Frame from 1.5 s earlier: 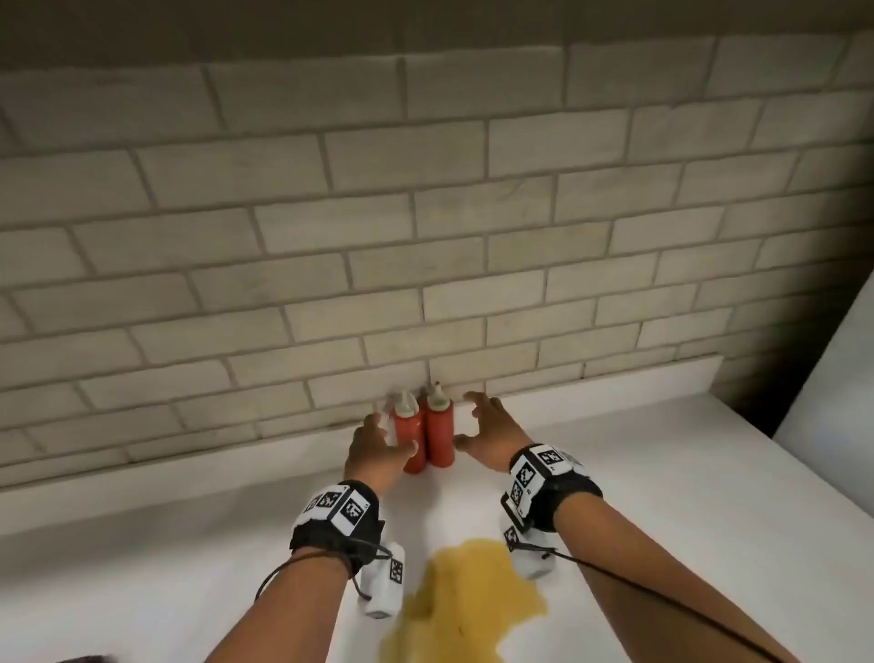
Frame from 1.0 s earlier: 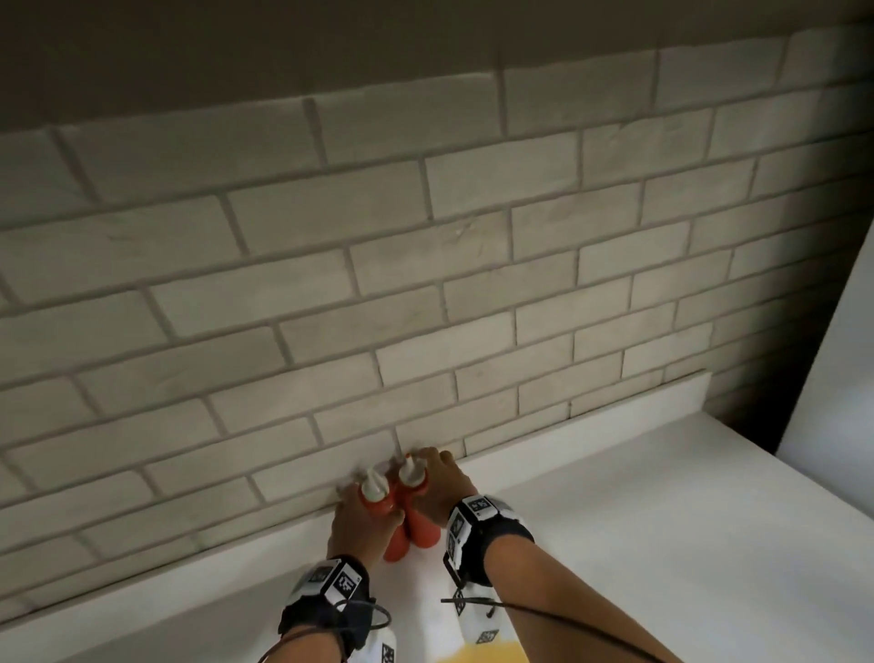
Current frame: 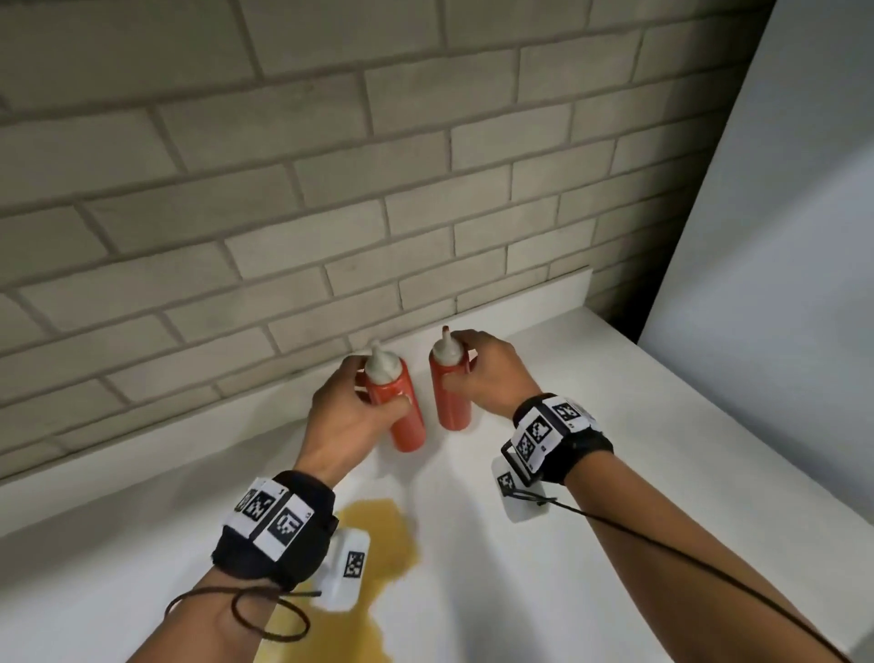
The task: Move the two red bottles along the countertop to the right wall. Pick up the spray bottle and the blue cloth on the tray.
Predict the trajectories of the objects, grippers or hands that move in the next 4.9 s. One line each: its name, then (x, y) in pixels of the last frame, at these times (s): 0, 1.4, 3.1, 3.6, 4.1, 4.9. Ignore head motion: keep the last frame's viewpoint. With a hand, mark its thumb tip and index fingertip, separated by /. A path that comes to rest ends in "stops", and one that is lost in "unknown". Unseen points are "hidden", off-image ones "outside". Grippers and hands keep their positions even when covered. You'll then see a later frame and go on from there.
red squeeze bottle: (396, 403) (534, 304) (524, 316) stops
red squeeze bottle: (451, 385) (569, 292) (549, 310) stops
left hand: (406, 401)/(386, 368) (546, 298)/(532, 286) unknown
right hand: (444, 380)/(445, 347) (559, 284)/(557, 269) unknown

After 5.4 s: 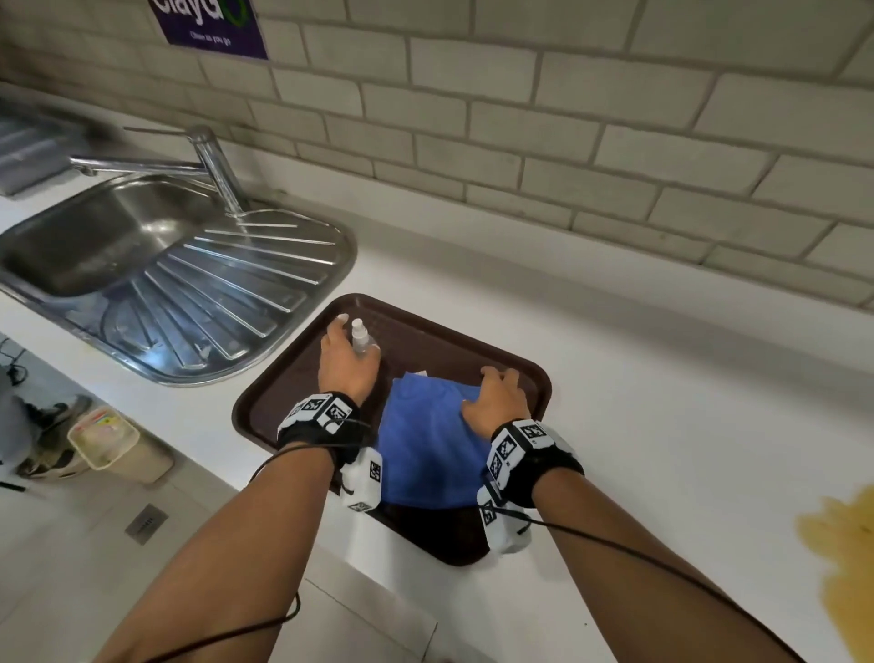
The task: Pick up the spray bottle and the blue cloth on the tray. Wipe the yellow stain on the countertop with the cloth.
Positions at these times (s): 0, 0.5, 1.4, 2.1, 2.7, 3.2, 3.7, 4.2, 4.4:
small clear spray bottle: (361, 340) (364, 344) (470, 443) outside outside (867, 629) (825, 574) (818, 565) (841, 579)
blue cloth: (430, 440) (430, 440) (551, 520) outside outside outside outside outside outside
left hand: (374, 347)/(345, 320) (377, 353)/(364, 341) (492, 456)/(481, 397) outside outside outside (832, 591)/(857, 551) (838, 578)/(857, 530) (864, 593)/outside
right hand: (468, 403)/(484, 372) (466, 408)/(471, 402) (576, 478)/(573, 462) outside outside outside outside outside outside

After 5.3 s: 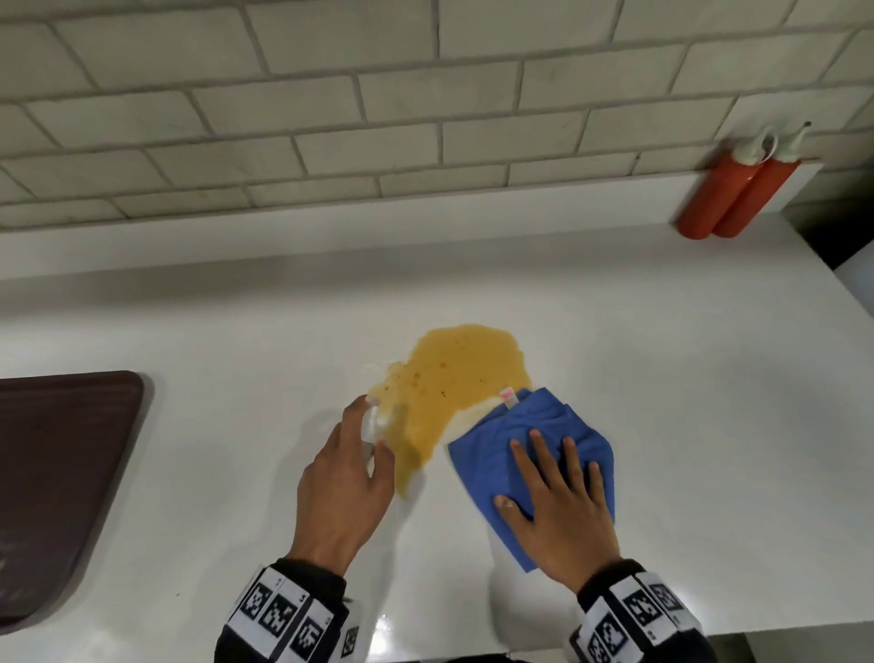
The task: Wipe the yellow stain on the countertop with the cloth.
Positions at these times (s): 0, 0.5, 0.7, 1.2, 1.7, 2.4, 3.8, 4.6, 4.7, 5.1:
small clear spray bottle: (370, 435) (377, 410) (360, 410) (319, 411) (312, 405) (282, 407) (290, 412) (240, 413) (237, 414) (227, 422)
blue cloth: (533, 465) (526, 389) (509, 381) (507, 368) (454, 358) (448, 353) (472, 329) (423, 396) (421, 373) (366, 349)
left hand: (383, 443)/(376, 400) (385, 424)/(385, 375) (369, 416)/(369, 379) (329, 413)/(325, 372) (315, 415)/(317, 377) (292, 413)/(288, 363) (294, 422)/(296, 383) (246, 426)/(245, 383) (242, 427)/(242, 385) (235, 430)/(236, 383)
right hand: (498, 501)/(517, 455) (492, 404)/(511, 365) (474, 404)/(490, 367) (471, 382)/(491, 344) (422, 383)/(438, 347) (412, 368)/(433, 333) (433, 343)/(454, 312) (386, 416)/(411, 385) (384, 387)/(411, 354) (332, 375)/(347, 340)

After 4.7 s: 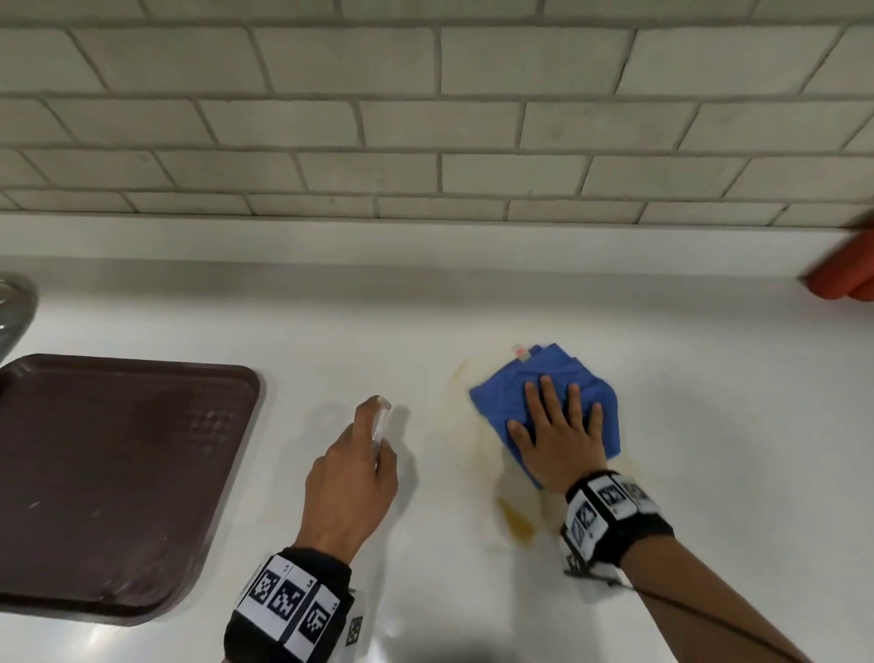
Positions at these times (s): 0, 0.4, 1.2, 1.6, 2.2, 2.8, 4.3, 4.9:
small clear spray bottle: (380, 432) (370, 439) (426, 457) (439, 461) (411, 467) (403, 465) (389, 467) (347, 466)
blue cloth: (546, 407) (485, 374) (620, 462) (636, 520) (546, 407) (591, 496) (551, 423) (473, 450)
left hand: (383, 446)/(387, 402) (375, 448)/(382, 400) (428, 468)/(439, 429) (443, 474)/(449, 432) (418, 484)/(422, 420) (412, 473)/(414, 431) (398, 484)/(401, 421) (354, 476)/(353, 430)
right hand: (511, 418)/(530, 384) (449, 396)/(462, 361) (574, 474)/(600, 433) (588, 527)/(604, 488) (498, 428)/(519, 390) (541, 521)/(563, 480) (509, 436)/(528, 398) (443, 480)/(448, 444)

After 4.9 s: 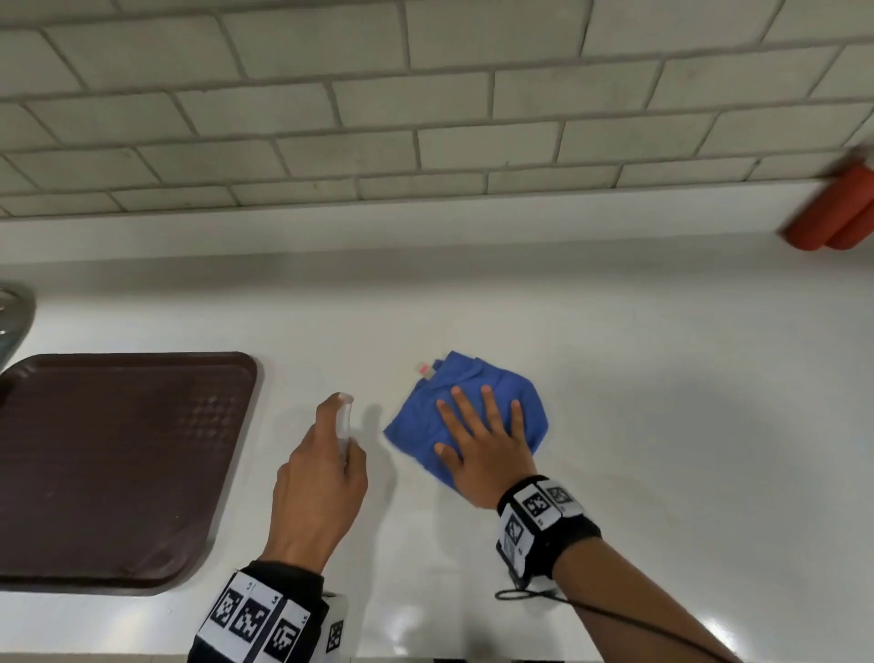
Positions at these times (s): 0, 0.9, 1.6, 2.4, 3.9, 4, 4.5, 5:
small clear spray bottle: (344, 432) (367, 389) (461, 395) (347, 443) (369, 487) (359, 488) (393, 470) (419, 434)
blue cloth: (467, 416) (569, 347) (691, 494) (476, 343) (538, 399) (491, 411) (542, 497) (644, 410)
left hand: (352, 441)/(348, 398) (374, 395)/(377, 359) (467, 400)/(471, 366) (365, 442)/(351, 398) (381, 489)/(378, 454) (373, 490)/(367, 453) (403, 474)/(399, 439) (432, 437)/(427, 405)
right hand: (438, 444)/(443, 413) (533, 357)/(549, 327) (649, 506)/(659, 486) (439, 366)/(450, 331) (495, 423)/(508, 379) (454, 447)/(462, 398) (515, 558)/(513, 504) (600, 425)/(616, 385)

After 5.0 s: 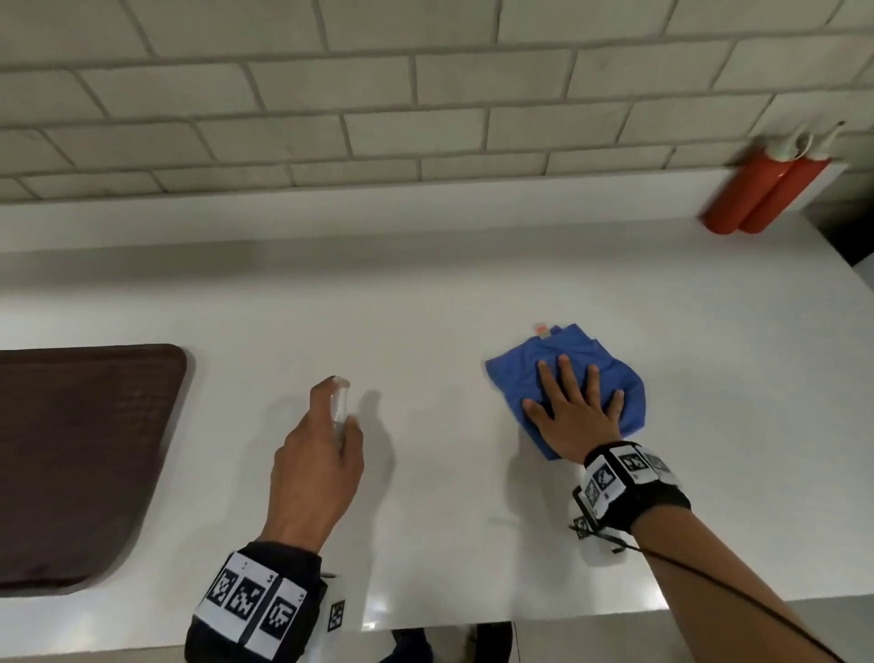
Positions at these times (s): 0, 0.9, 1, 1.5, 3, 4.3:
small clear spray bottle: (339, 416) (325, 402) (346, 398) (362, 412) (342, 508) (194, 567)
blue cloth: (567, 385) (473, 422) (512, 445) (529, 361) (498, 423) (394, 486)
left hand: (352, 418)/(347, 387) (332, 406)/(330, 371) (353, 403)/(354, 368) (369, 418)/(371, 383) (364, 500)/(334, 454) (224, 560)/(217, 526)
right hand: (527, 402)/(543, 364) (445, 474)/(446, 435) (479, 494)/(482, 447) (487, 386)/(504, 349) (504, 493)/(503, 479) (390, 448)/(377, 439)

